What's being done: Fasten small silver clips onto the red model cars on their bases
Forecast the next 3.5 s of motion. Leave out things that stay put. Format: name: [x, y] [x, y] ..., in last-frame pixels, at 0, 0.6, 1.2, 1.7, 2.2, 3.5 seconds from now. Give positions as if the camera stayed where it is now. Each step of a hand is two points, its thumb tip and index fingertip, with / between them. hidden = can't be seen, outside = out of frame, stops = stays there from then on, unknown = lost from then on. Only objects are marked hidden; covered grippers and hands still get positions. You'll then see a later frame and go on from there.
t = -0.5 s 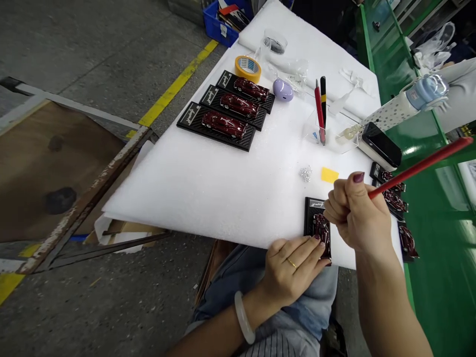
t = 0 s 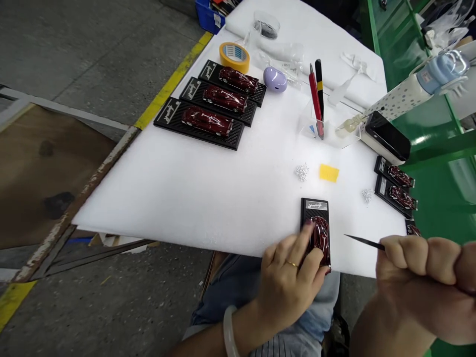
red-handled pointed tool: [429, 117] outside [298, 81] [300, 102] stops
left hand: [324, 261]/[317, 255] [324, 265]/[318, 250] [325, 272]/[316, 249] [333, 273]/[315, 248] [320, 274]/[309, 245] [367, 235]/[358, 249]

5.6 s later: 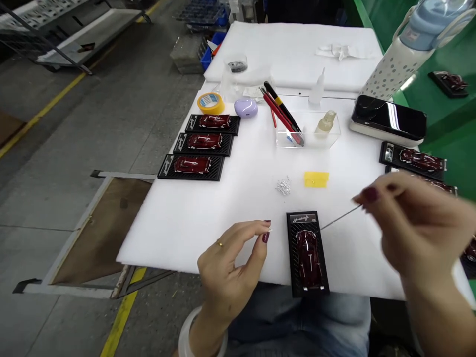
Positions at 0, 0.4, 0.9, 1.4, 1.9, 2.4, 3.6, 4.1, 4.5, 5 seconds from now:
glue needle with dark knob: [342, 215] [326, 227] [329, 163] [332, 107] stops
small silver clip: [269, 228] [270, 235] [274, 215] hidden hidden hidden [298, 246] stops
left hand: [260, 235]/[268, 230] [260, 240]/[268, 237] [264, 217]/[275, 214] [306, 177]/[309, 179] [307, 181]/[309, 181] [291, 207]/[302, 207] [291, 250]/[297, 248] stops
right hand: [363, 183]/[371, 205] [331, 211]/[340, 228] [442, 81]/[410, 116] [378, 175]/[375, 157] [388, 247]/[390, 234] unknown

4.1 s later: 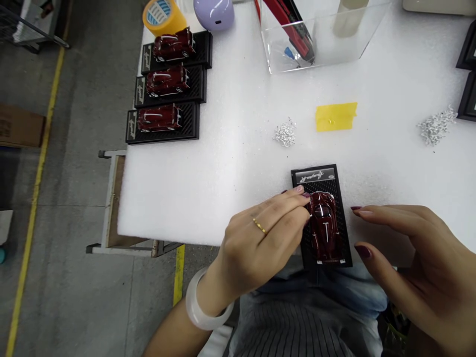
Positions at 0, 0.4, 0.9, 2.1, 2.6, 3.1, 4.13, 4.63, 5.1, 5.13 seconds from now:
left hand: [300, 217]/[308, 214] [303, 218]/[307, 213] [300, 219]/[306, 212] [302, 218]/[305, 213] [325, 266]/[308, 206] [325, 300]/[294, 200] [274, 231]/[279, 223] [271, 233]/[271, 223] [271, 237]/[277, 224] [272, 238]/[278, 224]
right hand: [359, 238]/[362, 217] [360, 237]/[362, 218] [359, 237]/[360, 217] [360, 236]/[361, 217] [415, 225]/[413, 203] [448, 147]/[437, 151] outside/[459, 144] [455, 144]/[447, 151] [457, 147]/[445, 150] [459, 148]/[446, 151]

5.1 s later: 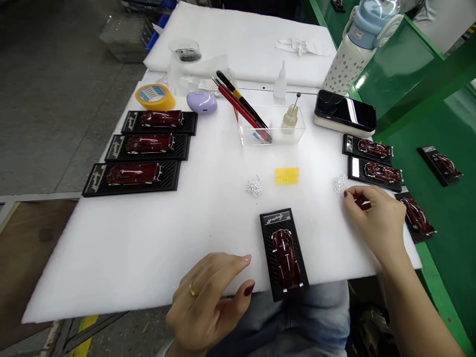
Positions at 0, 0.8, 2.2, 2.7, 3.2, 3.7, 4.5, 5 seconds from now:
left hand: [245, 275]/[250, 261] [291, 299]/[281, 234] [269, 310]/[245, 224] [274, 306]/[245, 223] [278, 311]/[244, 222] unknown
right hand: [349, 194]/[346, 195] [318, 185]/[312, 185] [304, 227]/[294, 230] [300, 226]/[293, 233] [300, 229]/[293, 233] [303, 230]/[294, 231] [311, 238]/[298, 223] [312, 237]/[300, 222]

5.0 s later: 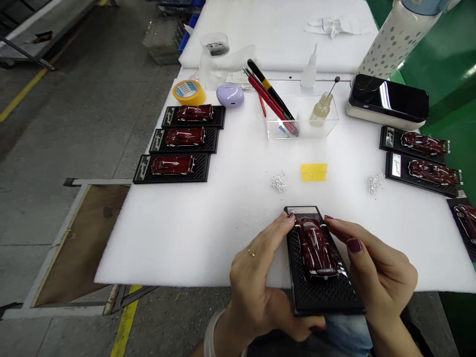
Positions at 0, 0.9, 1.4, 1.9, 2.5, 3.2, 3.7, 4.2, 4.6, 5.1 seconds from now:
red model car on black base: [318, 255] outside outside stops
red model car on black base: hidden outside outside [379, 273] [313, 258] [311, 253] stops
glue needle with dark knob: [332, 87] [332, 87] [332, 87] [332, 87] [336, 93] [343, 231] [352, 79] [341, 165] [325, 217] hidden
left hand: [326, 337]/[293, 220] [300, 306]/[273, 223] unknown
right hand: [345, 241]/[334, 224] outside outside [403, 321]/[422, 285] [338, 72]/[344, 88] [361, 207]/[362, 223] [430, 2]/[416, 63] [410, 96]/[413, 136] [324, 196]/[335, 213] outside/[420, 66]

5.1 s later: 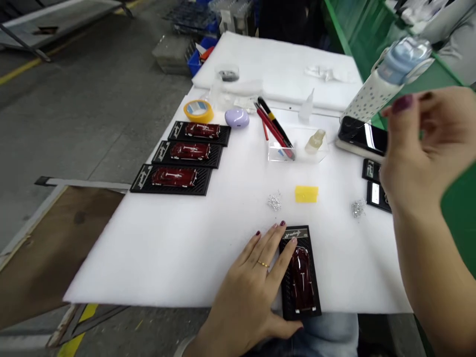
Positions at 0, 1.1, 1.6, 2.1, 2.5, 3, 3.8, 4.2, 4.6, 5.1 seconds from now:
small silver clip: hidden hidden hidden [330, 271] hidden hidden [289, 262] stops
left hand: [300, 328]/[295, 240] [311, 337]/[288, 239] [310, 267]/[324, 266] [316, 273]/[331, 279] [303, 193]/[305, 195] [301, 195]/[302, 197] [275, 266]/[290, 265] [282, 272]/[291, 267] [282, 272]/[292, 266] [283, 272]/[288, 262]
right hand: [405, 96]/[388, 129] [372, 215]/[368, 221] [353, 255]/[350, 253] [340, 273]/[337, 274] [349, 247]/[348, 240] [344, 249]/[342, 241] [317, 308]/[315, 248] [308, 312]/[309, 246] stops

